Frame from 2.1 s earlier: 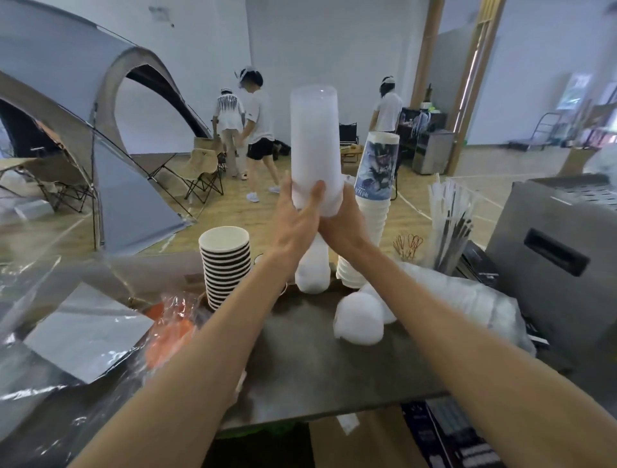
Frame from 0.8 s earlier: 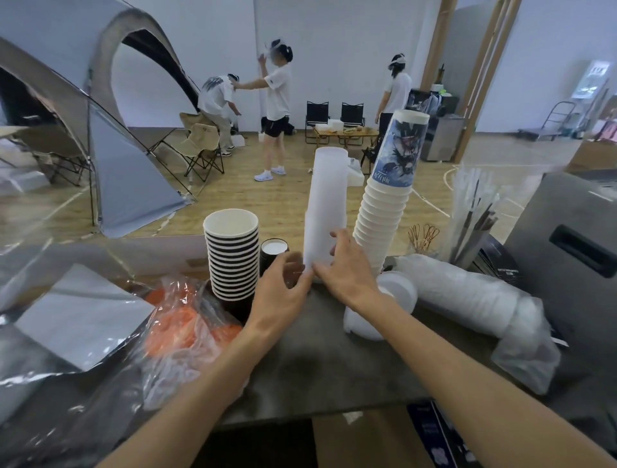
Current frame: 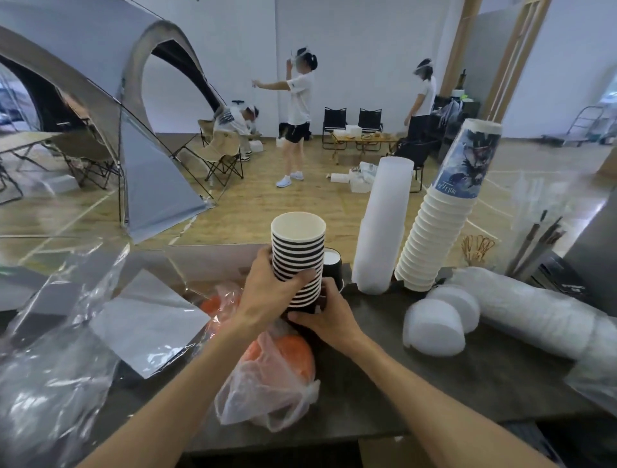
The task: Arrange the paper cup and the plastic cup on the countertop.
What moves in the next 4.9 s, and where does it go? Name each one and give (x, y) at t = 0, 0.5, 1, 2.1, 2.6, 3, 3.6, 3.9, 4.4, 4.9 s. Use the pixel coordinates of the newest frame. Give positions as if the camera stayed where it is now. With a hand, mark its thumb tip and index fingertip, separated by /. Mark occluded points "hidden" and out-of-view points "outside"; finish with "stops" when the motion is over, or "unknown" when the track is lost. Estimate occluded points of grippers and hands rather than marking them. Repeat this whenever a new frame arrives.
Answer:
stack of black paper cups: (298, 265) (327, 260) (338, 227) (330, 240) stops
stack of translucent lids: (439, 322) (439, 322) (439, 322) (439, 322) (439, 322) (449, 322) (429, 328) (428, 319) (410, 333) (409, 328)
left hand: (316, 270)/(285, 244) (301, 266)/(285, 217) (339, 261)/(309, 221) (344, 267)/(321, 255) (424, 307)/(404, 284) (443, 335)/(434, 295) (419, 351)/(408, 299) (423, 336)/(381, 298) (425, 326)/(383, 299) (431, 335)/(381, 286)
right hand: (289, 317)/(310, 284) (343, 306)/(364, 271) (341, 229)/(381, 183) (328, 209)/(347, 191) (455, 295)/(459, 284) (464, 319)/(471, 294) (455, 315)/(446, 314) (456, 307)/(433, 293) (424, 338)/(409, 306) (428, 307)/(408, 299)

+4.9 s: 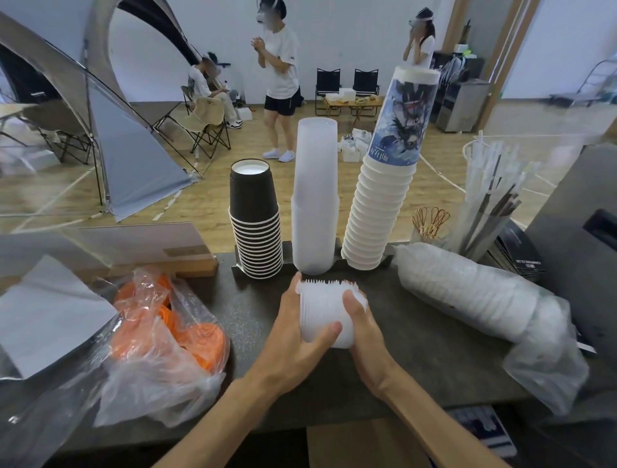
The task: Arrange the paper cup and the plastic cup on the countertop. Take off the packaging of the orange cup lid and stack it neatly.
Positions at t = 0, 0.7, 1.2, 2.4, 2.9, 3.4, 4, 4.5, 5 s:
stack of translucent lids: (329, 314) (324, 280) stops
thin translucent plastic bag: (162, 349) (162, 349) (162, 349) (165, 327) (93, 271) (91, 236) (111, 288) (44, 262) (75, 277)
stack of orange lids: (162, 328) (162, 328) (162, 328) (145, 325) (85, 306) (88, 325) (136, 333) (113, 346) (124, 369)
clear plastic wrapper with white sheet: (53, 320) (53, 320) (53, 320) outside outside stops
left hand: (341, 323)/(300, 269) (330, 308)/(307, 255) (278, 322)/(261, 282) (26, 361)/(1, 330) (128, 323)/(131, 299) (165, 361)/(98, 296) (110, 307)/(122, 296) (113, 301)/(122, 291) (82, 310)/(73, 302)
right hand: (339, 292)/(338, 281) (350, 284)/(342, 285) (341, 314)/(339, 302) (234, 316)/(239, 307) (126, 178)/(96, 171) (93, 114)/(47, 97) (131, 294)/(143, 301) (38, 212)/(44, 215) (77, 416)/(129, 334)

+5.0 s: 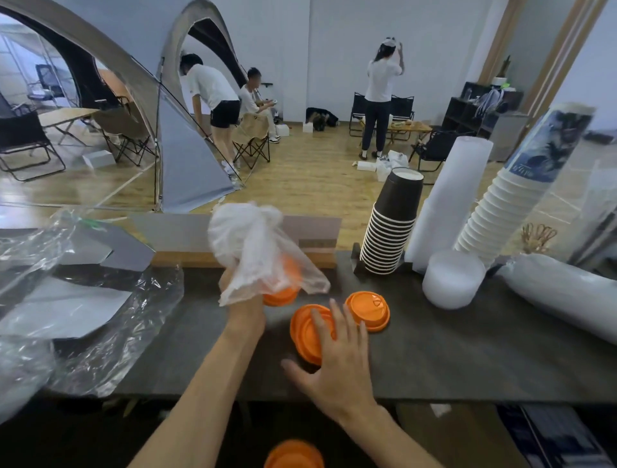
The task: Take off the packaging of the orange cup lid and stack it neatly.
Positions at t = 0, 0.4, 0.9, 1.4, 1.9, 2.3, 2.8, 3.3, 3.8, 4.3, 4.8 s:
thin translucent plastic bag: (258, 253) (239, 280) (233, 275) (222, 284) (217, 299) stops
stack of orange lids: (311, 332) (311, 323) (290, 311) (316, 307) (324, 315) (332, 307) (328, 311) (334, 314) (326, 316) (322, 316) (321, 313)
orange cup lid: (367, 311) (367, 311) (367, 311) (367, 311) (367, 311) (367, 311) (367, 311) (367, 311) (369, 312) (350, 292) (323, 307)
left hand: (259, 282)/(261, 273) (258, 286)/(266, 290) (248, 275)/(256, 282) (224, 264)/(218, 293) (311, 313)/(292, 266) (347, 319)/(320, 274) (310, 290)/(317, 273) (307, 288)/(321, 278) (343, 332)/(321, 284) (343, 342)/(315, 284) (340, 348)/(314, 292)
right hand: (282, 365)/(311, 304) (285, 333)/(313, 289) (273, 334)/(291, 294) (323, 305)/(321, 277) (340, 318)/(331, 286) (341, 312)/(347, 278) (345, 336)/(348, 300) (319, 335)/(355, 291) (357, 328)/(374, 298) (331, 308)/(364, 266) (304, 333)/(329, 283)

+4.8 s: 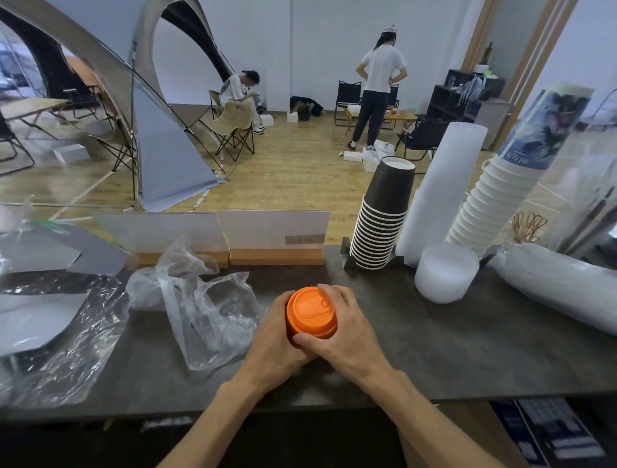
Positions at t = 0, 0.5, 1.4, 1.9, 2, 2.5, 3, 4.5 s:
stack of orange lids: (310, 317) (319, 311) (339, 310) (340, 322) (340, 323) (335, 321) (358, 309) (355, 266)
left hand: (332, 351)/(303, 292) (338, 337)/(305, 284) (321, 362)/(287, 295) (317, 323)/(315, 297) (325, 323)/(322, 300) (349, 338)/(317, 288) (367, 349)/(338, 291) (375, 274)/(344, 232)
right hand: (292, 338)/(318, 282) (310, 316)/(331, 282) (322, 318)/(352, 280) (333, 309)/(333, 307) (336, 310)/(331, 314) (353, 305)/(329, 312) (333, 335)/(379, 274) (375, 261)/(350, 268)

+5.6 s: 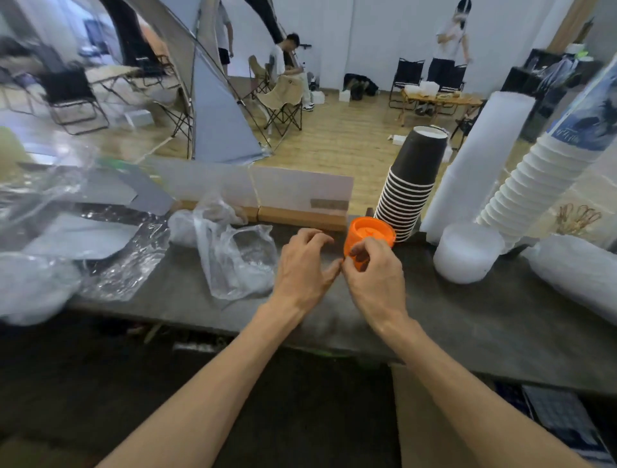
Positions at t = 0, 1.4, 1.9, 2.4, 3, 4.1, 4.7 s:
stack of orange lids: (369, 240) hidden hidden hidden hidden (383, 252) (383, 252)
orange cup lid: hidden outside outside outside outside (349, 266) (382, 209)
left hand: (341, 262)/(331, 242) outside outside outside outside (389, 299)/(348, 241) (405, 222)/(386, 178)
right hand: (345, 256)/(350, 251) outside outside outside outside (322, 328)/(359, 247) (396, 224)/(372, 215)

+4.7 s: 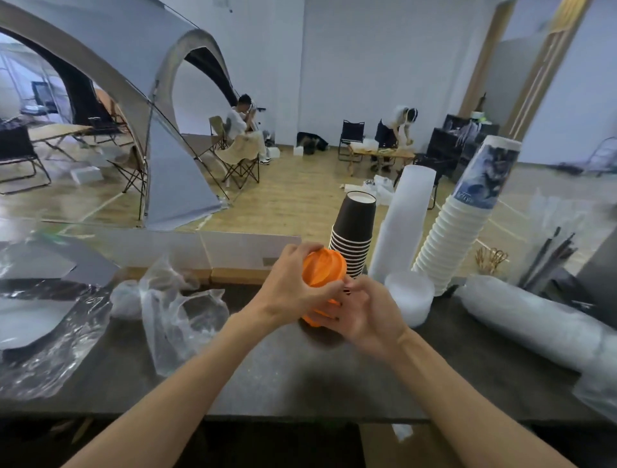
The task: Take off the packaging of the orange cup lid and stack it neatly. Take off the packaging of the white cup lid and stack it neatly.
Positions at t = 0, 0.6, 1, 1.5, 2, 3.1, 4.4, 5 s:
stack of translucent lids: (411, 296) (411, 296) (411, 296) (411, 296) (411, 296) (405, 301) (519, 308) (519, 308)
stack of orange lids: (316, 316) (319, 296) (315, 303) (315, 307) (322, 300) (324, 306) stops
orange cup lid: (324, 269) (325, 256) (327, 278) (314, 292) hidden hidden hidden hidden
plastic sleeve of white lids: (545, 326) (545, 326) (545, 326) (545, 326) (545, 326) (545, 326) (558, 313) (513, 320)
left hand: (343, 283)/(324, 243) (333, 294)/(312, 245) (325, 311)/(306, 262) (321, 315)/(312, 271) (336, 312)/(330, 269) (396, 340)/(368, 315) (591, 247)/(602, 243) (505, 268)/(520, 272)
right hand: (336, 286)/(315, 276) (324, 248)/(324, 241) (319, 281)/(321, 259) (307, 305)/(306, 271) (350, 292)/(352, 269) (419, 297)/(414, 295) outside (553, 377)/(591, 341)

